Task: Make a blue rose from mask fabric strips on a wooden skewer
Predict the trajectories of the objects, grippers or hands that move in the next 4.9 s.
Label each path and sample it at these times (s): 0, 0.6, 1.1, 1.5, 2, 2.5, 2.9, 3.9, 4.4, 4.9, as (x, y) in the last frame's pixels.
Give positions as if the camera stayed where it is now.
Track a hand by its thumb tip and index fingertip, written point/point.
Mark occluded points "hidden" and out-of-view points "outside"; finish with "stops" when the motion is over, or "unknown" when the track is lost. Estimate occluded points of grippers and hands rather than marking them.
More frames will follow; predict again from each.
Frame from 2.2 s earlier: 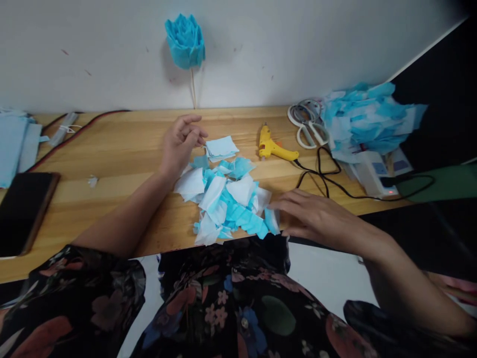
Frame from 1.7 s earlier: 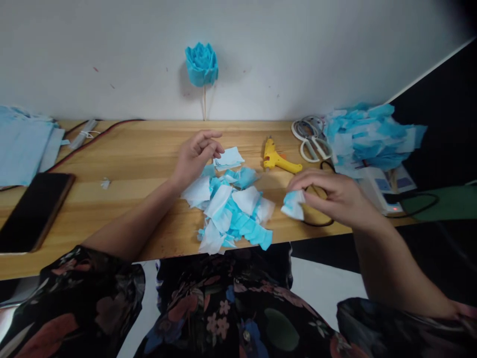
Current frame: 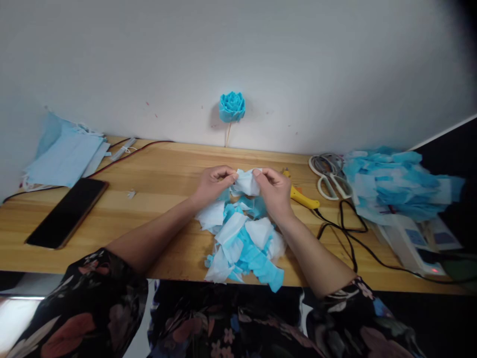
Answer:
white and blue mask fabric piece: (245, 182) (241, 178) (244, 183) (247, 180) (243, 186) (243, 178) (248, 172) (245, 183) (239, 185) (246, 179)
left hand: (241, 175)/(236, 181) (238, 171)/(233, 181) (242, 181)/(235, 188) (243, 177)/(236, 183) (243, 183)/(236, 187) (237, 175)/(236, 175) (230, 169)/(231, 164) (237, 183)/(247, 182) (236, 181)/(244, 175) (233, 175)/(242, 173)
right hand: (253, 170)/(252, 180) (250, 171)/(249, 172) (249, 173)/(248, 178) (252, 170)/(252, 176) (248, 174)/(248, 180) (253, 173)/(252, 175) (254, 173)/(260, 166) (251, 183)/(248, 172) (248, 190)/(238, 181) (225, 203)/(215, 207)

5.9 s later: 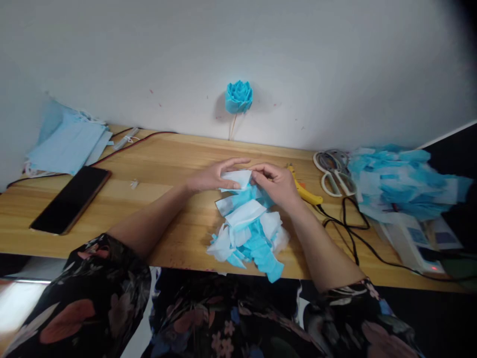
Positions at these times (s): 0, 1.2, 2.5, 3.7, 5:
white and blue mask fabric piece: (237, 180) (240, 187) (242, 184) (251, 183) (279, 176)
left hand: (241, 188)/(251, 162) (227, 186)/(250, 158) (240, 189)/(253, 157) (237, 189)/(251, 182) (246, 187)/(222, 193)
right hand: (252, 173)/(245, 174) (250, 182)/(240, 169) (251, 178)/(237, 170) (259, 168)/(254, 166) (272, 160)/(275, 158)

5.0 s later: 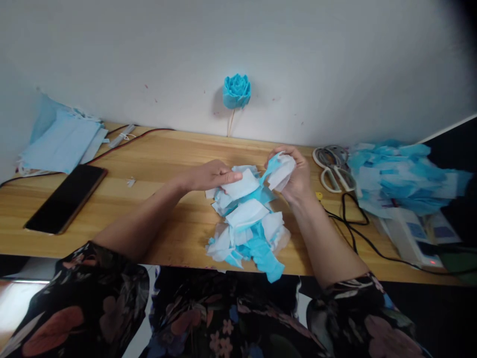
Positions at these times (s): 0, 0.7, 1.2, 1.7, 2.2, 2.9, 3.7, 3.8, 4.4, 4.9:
white and blue mask fabric piece: (279, 171) (274, 182) (301, 157) (277, 166) (253, 171) (249, 170) (247, 168) (247, 169) (246, 166) (265, 154)
left hand: (245, 183)/(221, 190) (255, 187)/(255, 177) (253, 216)/(253, 213) (256, 182)/(257, 183) (247, 167)/(239, 177) (247, 159)/(242, 163) (243, 163)/(239, 163) (242, 162)/(239, 159) (237, 165)/(239, 157) (240, 165)/(244, 157)
right hand: (271, 156)/(274, 154) (273, 163)/(271, 163) (297, 138)/(289, 143) (273, 151)/(272, 150) (259, 159)/(255, 157) (252, 164)/(258, 142) (263, 165)/(260, 169) (264, 166)/(260, 172) (264, 165)/(260, 171) (275, 151)/(278, 141)

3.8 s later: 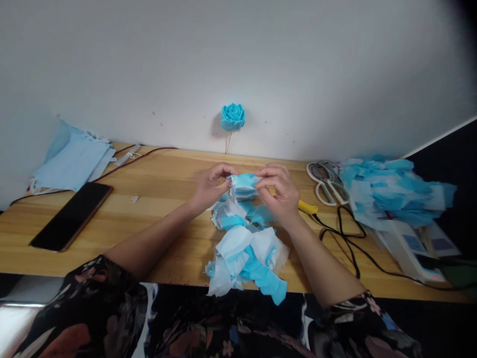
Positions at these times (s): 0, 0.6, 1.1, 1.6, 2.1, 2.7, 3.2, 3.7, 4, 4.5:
white and blue mask fabric piece: (244, 185) (242, 182) (260, 171) (255, 176) (245, 189) (245, 190) (243, 189) (245, 186) hidden hidden
white and blue mask fabric piece: hidden hidden hidden hidden hidden hidden hidden (233, 215) (239, 200) (250, 187)
left hand: (238, 179)/(236, 176) (235, 181)/(236, 174) (237, 181)/(241, 174) (244, 205)/(249, 207) (237, 204)/(241, 204) (242, 202)/(250, 201) (242, 205)/(248, 205) (241, 202)/(241, 204) (236, 186)/(242, 188) (244, 201)/(240, 192)
right hand: (259, 182)/(255, 189) (259, 181)/(256, 187) (269, 168)/(272, 159) (258, 175)/(259, 164) (252, 185)/(250, 171) (254, 184)/(251, 168) (251, 185)/(243, 173) (243, 214)/(233, 212) (241, 196)/(242, 198) (252, 181)/(252, 182)

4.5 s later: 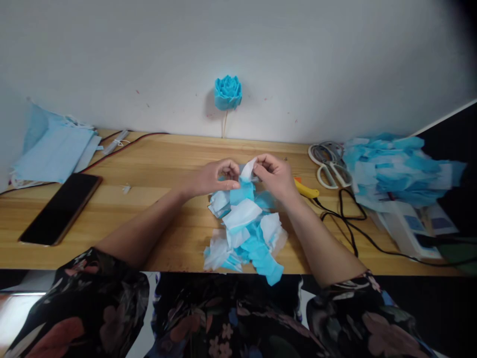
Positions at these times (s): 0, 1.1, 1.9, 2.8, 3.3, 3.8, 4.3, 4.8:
left hand: (242, 188)/(238, 178) (238, 193)/(231, 195) (241, 169)/(234, 164) (240, 164)/(237, 165) (241, 172)/(239, 163) (237, 167)/(231, 168) (232, 155)/(232, 156) (235, 169)/(233, 174)
right hand: (250, 165)/(250, 167) (247, 168)/(243, 157) (254, 156)/(250, 149) (248, 171)/(247, 169) (247, 169)/(241, 166) (250, 164)/(248, 164) (250, 165)/(249, 168) (248, 166)/(244, 164)

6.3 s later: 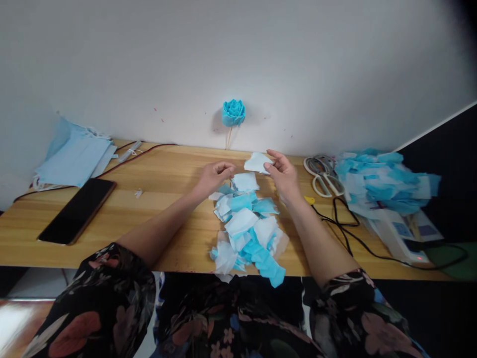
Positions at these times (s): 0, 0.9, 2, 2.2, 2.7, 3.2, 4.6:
white and blue mask fabric piece: (258, 163) (247, 181) (247, 177) (246, 178) (246, 179) hidden hidden
white and blue mask fabric piece: (241, 222) (241, 222) (241, 222) (241, 222) (236, 226) (245, 204) (241, 184)
left hand: (235, 169)/(234, 172) (237, 184)/(246, 186) (234, 183)/(244, 182) (233, 183)/(245, 179) (236, 179)/(246, 177) (248, 195)/(258, 172) (246, 190)/(254, 170)
right hand: (263, 164)/(264, 152) (252, 178)/(248, 168) (256, 177)/(253, 176) (253, 190)/(253, 192) (248, 220)/(240, 215) (248, 186)/(245, 182) (248, 179)/(248, 182)

